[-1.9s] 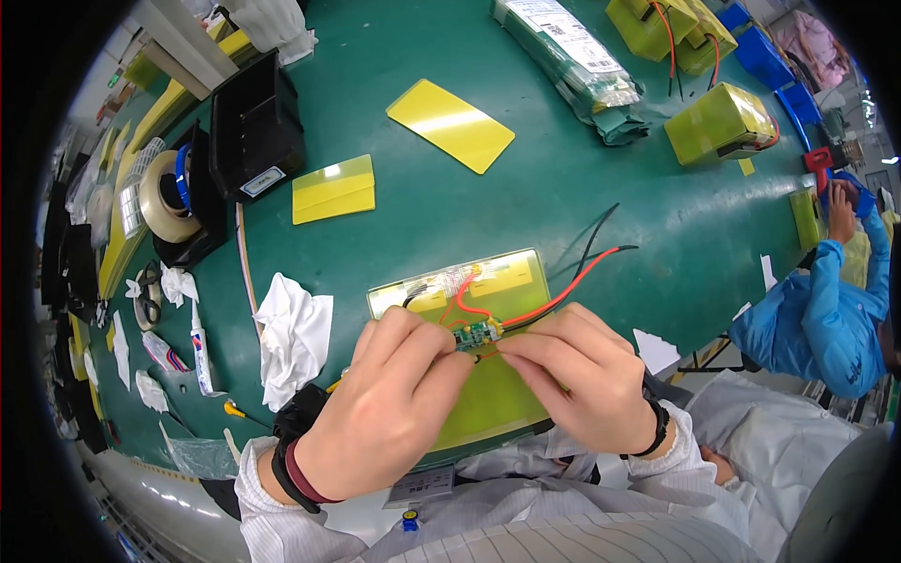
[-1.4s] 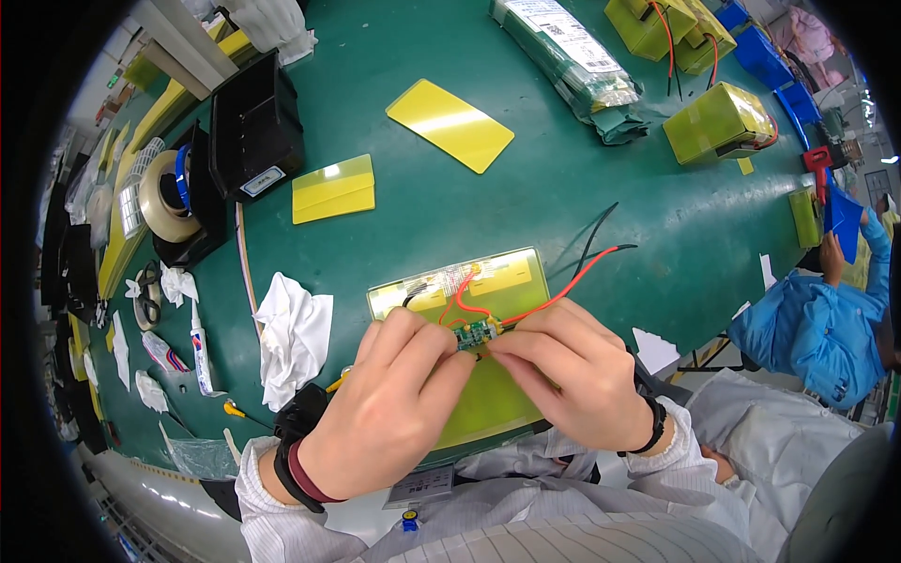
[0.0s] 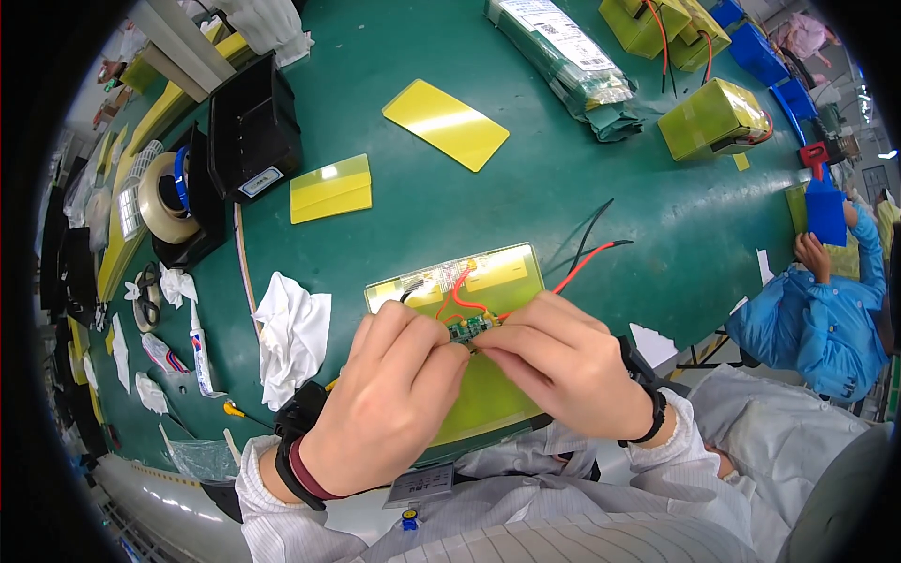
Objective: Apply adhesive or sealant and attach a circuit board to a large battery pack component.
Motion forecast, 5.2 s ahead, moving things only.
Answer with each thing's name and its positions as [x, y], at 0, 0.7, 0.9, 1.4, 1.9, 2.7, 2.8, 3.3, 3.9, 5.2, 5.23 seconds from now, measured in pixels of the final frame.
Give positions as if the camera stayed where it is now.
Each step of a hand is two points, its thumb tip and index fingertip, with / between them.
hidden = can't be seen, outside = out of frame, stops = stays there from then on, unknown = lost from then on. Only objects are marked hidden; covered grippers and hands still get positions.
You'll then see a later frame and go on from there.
left hand: [449, 380]/[455, 352] [452, 372]/[453, 355] [449, 372]/[453, 356] [446, 377]/[452, 361] [431, 412]/[452, 362] [430, 418]/[456, 361] [431, 418]/[457, 361] [437, 415]/[458, 364] [430, 412]/[444, 367] [442, 387]/[455, 365] [442, 386]/[456, 365]
right hand: [497, 358]/[491, 340] [505, 368]/[492, 344] [511, 374]/[499, 349] [514, 376]/[495, 353] [518, 368]/[486, 351] [518, 373]/[495, 347] [518, 376]/[492, 349] [527, 382]/[496, 349] [512, 375]/[487, 349] [518, 378]/[491, 348] [519, 375]/[494, 346]

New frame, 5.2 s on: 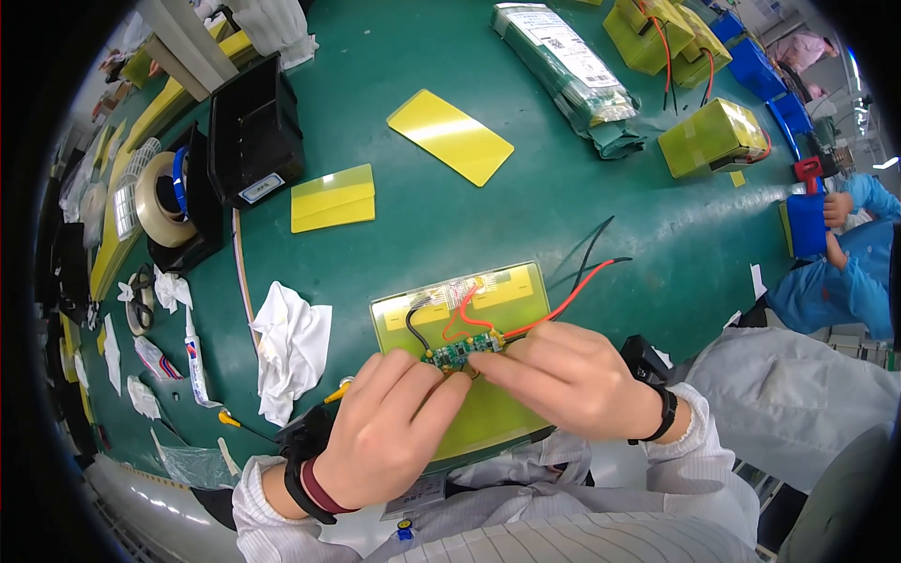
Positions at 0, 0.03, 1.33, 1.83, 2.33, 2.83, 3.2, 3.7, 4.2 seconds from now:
left hand: [445, 401]/[459, 380] [445, 400]/[460, 380] [456, 387]/[459, 381] [454, 384]/[453, 386] [455, 388]/[453, 389] [462, 361]/[454, 367] [462, 363]/[454, 364] [460, 377]/[460, 376] [456, 379]/[460, 378]
right hand: [521, 393]/[496, 364] [521, 390]/[499, 362] [528, 397]/[495, 368] [506, 386]/[492, 365] [495, 379]/[487, 365] [499, 372]/[494, 359] [506, 369]/[500, 354] [517, 380]/[506, 360] [507, 376]/[501, 362]

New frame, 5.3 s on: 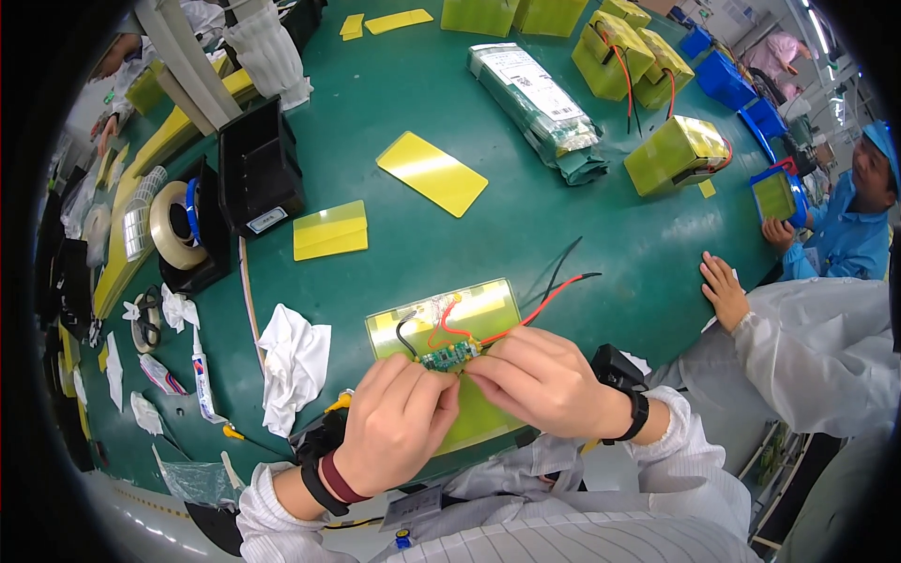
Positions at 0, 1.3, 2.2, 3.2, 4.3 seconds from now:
right hand: [484, 379]/[475, 365] [496, 388]/[466, 372] [488, 392]/[471, 364] [497, 380]/[480, 361] [499, 397]/[480, 370]

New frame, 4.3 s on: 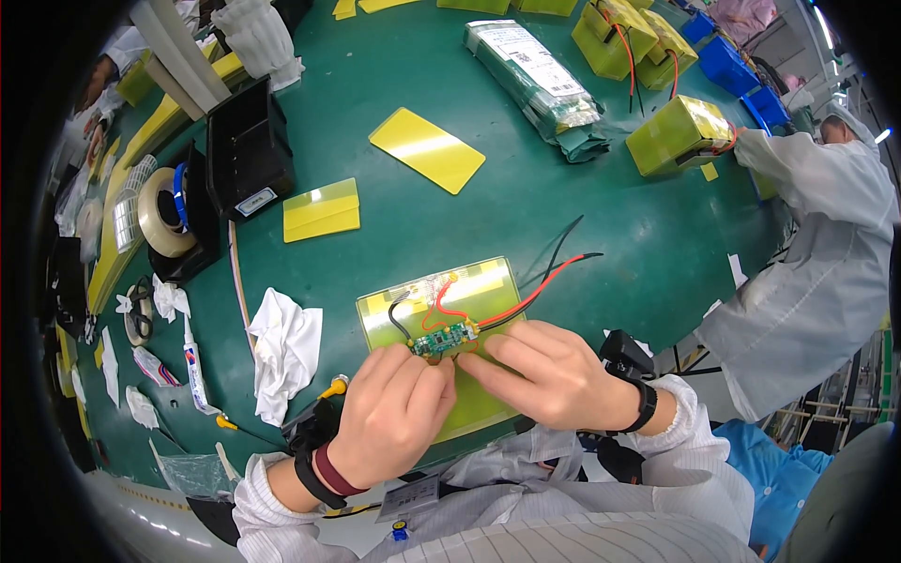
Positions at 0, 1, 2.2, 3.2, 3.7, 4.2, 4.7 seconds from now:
left hand: [441, 376]/[437, 380] [447, 395]/[452, 364] [438, 401]/[443, 367] [429, 417]/[441, 379] [428, 415]/[441, 372] [440, 410]/[449, 371] [439, 407]/[446, 366]
right hand: [497, 381]/[478, 354] [506, 386]/[470, 352] [491, 378]/[464, 347] [507, 391]/[467, 356] [493, 376]/[479, 356] [480, 370]/[473, 358] [476, 365]/[477, 357]

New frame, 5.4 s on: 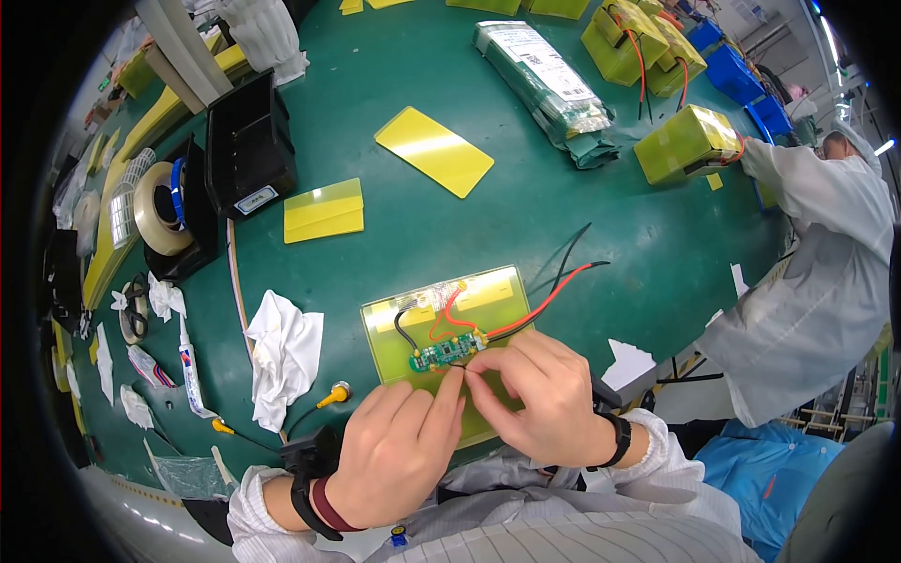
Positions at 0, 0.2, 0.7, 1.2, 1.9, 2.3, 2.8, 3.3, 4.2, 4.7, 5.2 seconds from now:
left hand: [452, 412]/[458, 372] [451, 408]/[458, 371] [452, 386]/[452, 370] [446, 386]/[447, 375] [447, 391]/[454, 373] [427, 410]/[447, 376] [427, 413]/[447, 374] [428, 411]/[448, 368] [433, 402]/[454, 360] [436, 395]/[451, 361] [438, 387]/[451, 359]

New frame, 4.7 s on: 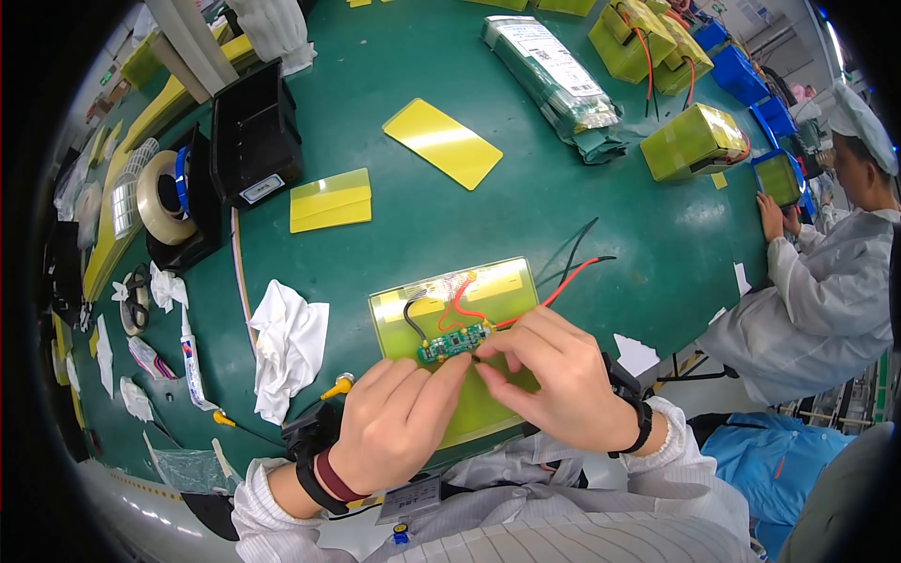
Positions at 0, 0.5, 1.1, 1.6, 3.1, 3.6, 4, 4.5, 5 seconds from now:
left hand: [442, 387]/[458, 353] [445, 379]/[458, 350] [446, 373]/[457, 348] [440, 376]/[455, 349] [442, 385]/[456, 360] [447, 378]/[454, 367] stops
right hand: [491, 364]/[491, 352] [485, 362]/[492, 354] [499, 359]/[505, 344] [489, 361]/[488, 351] [489, 368]/[487, 346] [490, 367]/[486, 353] [488, 366]/[483, 352] [496, 361]/[492, 344] [506, 380]/[495, 353]

